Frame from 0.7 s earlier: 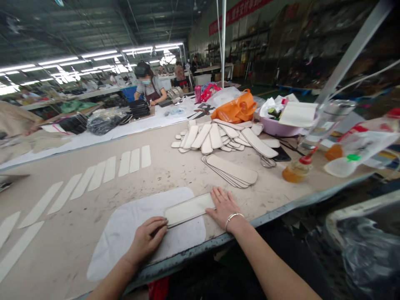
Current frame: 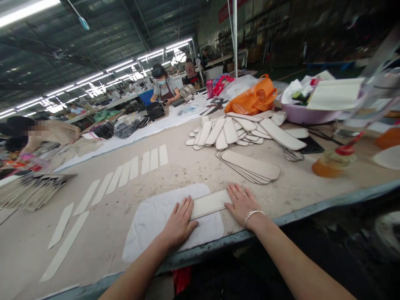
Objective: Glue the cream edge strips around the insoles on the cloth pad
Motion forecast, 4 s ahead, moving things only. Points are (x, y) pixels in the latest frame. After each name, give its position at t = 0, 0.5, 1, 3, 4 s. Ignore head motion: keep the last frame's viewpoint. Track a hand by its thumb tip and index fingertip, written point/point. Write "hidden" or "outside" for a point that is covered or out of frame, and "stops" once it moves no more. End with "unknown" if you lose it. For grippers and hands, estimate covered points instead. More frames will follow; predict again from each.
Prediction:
cream insole with glued strip: (210, 203) (209, 203) (196, 210) (191, 197) (218, 139)
left hand: (199, 223)/(196, 202) (191, 213)/(190, 200) (187, 204)/(184, 206) (195, 192)/(194, 193) (270, 165)/(265, 170)
right hand: (227, 202)/(228, 187) (232, 194)/(235, 181) (243, 191)/(241, 188) (238, 187)/(230, 195) (229, 204)/(224, 201)

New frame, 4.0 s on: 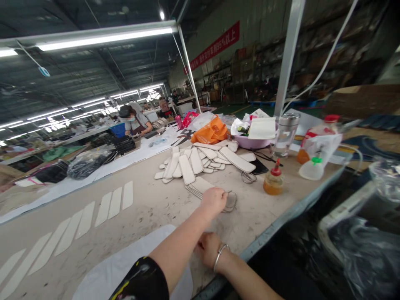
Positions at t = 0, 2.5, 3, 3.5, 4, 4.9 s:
cream strip: (127, 195) (157, 265) (161, 266) (164, 266) (163, 266) (160, 267)
beige dark-edged insole: (214, 193) (157, 272) stops
left hand: (228, 195)/(226, 199) (113, 281)/(111, 294) (125, 278)/(121, 290) (124, 280)/(122, 289) (123, 282)/(120, 282) (120, 290)/(120, 284)

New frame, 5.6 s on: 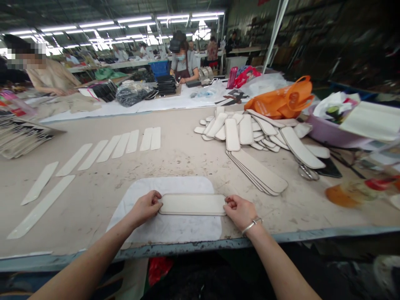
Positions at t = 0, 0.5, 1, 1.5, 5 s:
cream strip: (193, 204) (193, 205) (197, 204) (240, 117) (240, 117)
beige dark-edged insole: (193, 206) (193, 206) (195, 206) (240, 118) (240, 118)
left hand: (161, 204)/(161, 200) (159, 203)/(159, 196) (212, 228)/(208, 201) (177, 222)/(181, 200) (153, 167)/(160, 169)
right hand: (228, 206)/(225, 203) (228, 207)/(225, 202) (227, 207)/(226, 200) (232, 201)/(231, 194) unknown

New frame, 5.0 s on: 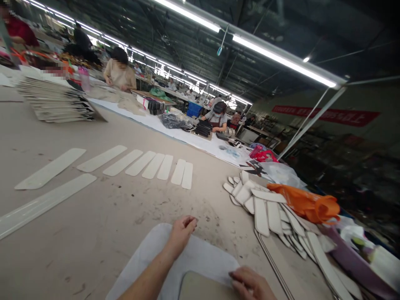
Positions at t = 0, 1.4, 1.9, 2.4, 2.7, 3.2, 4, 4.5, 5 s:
cream strip: (188, 175) (204, 192) (230, 232) (230, 280) outside outside outside outside outside
left hand: (196, 220)/(198, 223) (190, 209)/(189, 209) (195, 217)/(197, 214) (209, 268)/(201, 266) outside (190, 295)/(179, 299) (182, 295)/outside (183, 294)/(176, 297) outside

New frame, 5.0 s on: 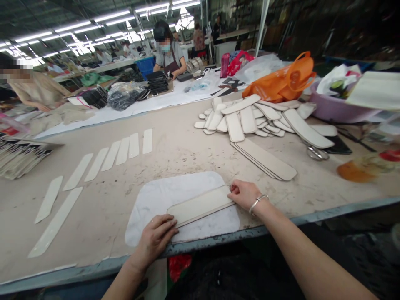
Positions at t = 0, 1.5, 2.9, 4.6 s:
cream strip: (201, 205) (199, 206) (195, 210) (190, 183)
beige dark-edged insole: (201, 207) (201, 207) (201, 207) (188, 184)
left hand: (173, 230)/(177, 222) (173, 228)/(177, 223) (211, 242)/(207, 214) (202, 170)/(195, 173)
right hand: (231, 194)/(231, 193) (233, 196)/(230, 193) (216, 212)/(220, 189) (240, 239)/(234, 229)

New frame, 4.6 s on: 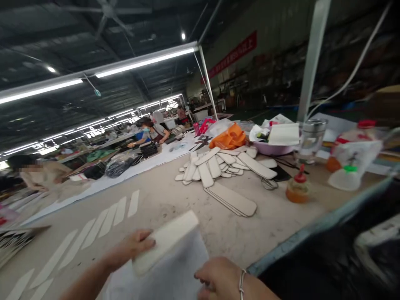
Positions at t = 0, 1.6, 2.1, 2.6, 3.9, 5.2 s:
cream strip: (166, 242) (185, 171) stops
cream strip: (39, 292) (39, 292) outside outside (155, 287) (194, 258)
beige dark-edged insole: (166, 243) (185, 171) stops
beige dark-edged insole: (233, 198) (198, 255) (193, 261) (189, 266) (198, 257) (198, 257)
left hand: (159, 226)/(160, 230) (200, 252)/(200, 231) outside outside (118, 274)/(124, 272) (161, 256)/(163, 263)

